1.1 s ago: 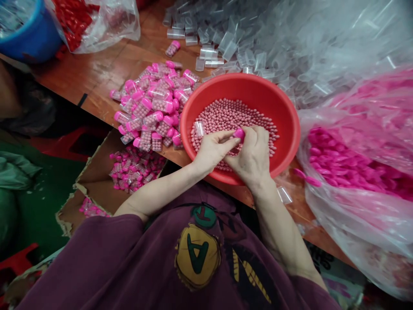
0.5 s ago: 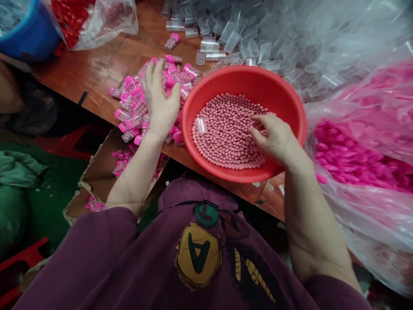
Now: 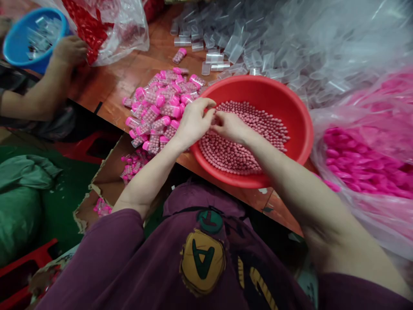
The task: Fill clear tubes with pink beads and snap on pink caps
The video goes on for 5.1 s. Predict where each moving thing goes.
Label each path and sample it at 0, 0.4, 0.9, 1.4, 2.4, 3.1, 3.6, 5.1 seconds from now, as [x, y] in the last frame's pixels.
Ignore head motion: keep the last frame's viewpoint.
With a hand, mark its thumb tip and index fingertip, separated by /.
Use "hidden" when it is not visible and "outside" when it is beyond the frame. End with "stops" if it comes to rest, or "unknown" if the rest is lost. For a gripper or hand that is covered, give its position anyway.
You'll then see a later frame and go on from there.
clear plastic tube: [212, 119] [237, 128] [258, 134] [290, 144] [238, 146] [237, 155] [231, 141] [235, 141]
pink plastic cap: [332, 185] [332, 185] [328, 186] [345, 171] [252, 152] [245, 156] [242, 157] [245, 132]
left hand: [211, 111]/[217, 107] [228, 127]/[229, 126] [236, 155]/[236, 157] [284, 147]/[288, 143] [243, 127]/[250, 138] [246, 122]/[248, 152] [226, 116]/[242, 129] [252, 132]/[250, 135]
right hand: [213, 126]/[211, 127] [242, 129]/[242, 118] [336, 173]/[330, 173] [294, 152]/[302, 143] [264, 150]/[249, 143] [240, 161]/[242, 152] [248, 156]/[239, 153] [253, 143]/[246, 135]

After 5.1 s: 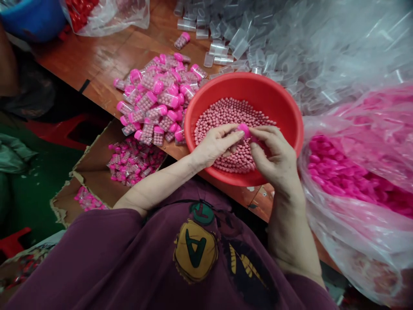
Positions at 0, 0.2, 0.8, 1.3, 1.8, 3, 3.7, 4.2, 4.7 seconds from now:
pink plastic cap: [244, 130] [250, 136] [246, 134] [241, 134] [244, 134] hidden hidden hidden hidden
red bowl of pink beads: [243, 127] [243, 127] [243, 127] [243, 127] [243, 127] [243, 127] [224, 138] [222, 137] [227, 138]
left hand: [250, 130]/[248, 134] [258, 135]/[250, 139] [256, 133]/[246, 141] [247, 135]/[246, 139] [247, 137]/[245, 142] [249, 105]/[257, 97] [253, 67]/[250, 74] [264, 73]/[250, 81] [267, 65]/[256, 79]
right hand: [250, 142]/[244, 133] [256, 138]/[260, 122] [229, 148]/[243, 124] [229, 147]/[240, 126] [227, 148]/[244, 124] [239, 155]/[234, 147] [286, 161]/[282, 152] [275, 158]/[273, 148] [271, 162]/[271, 160]

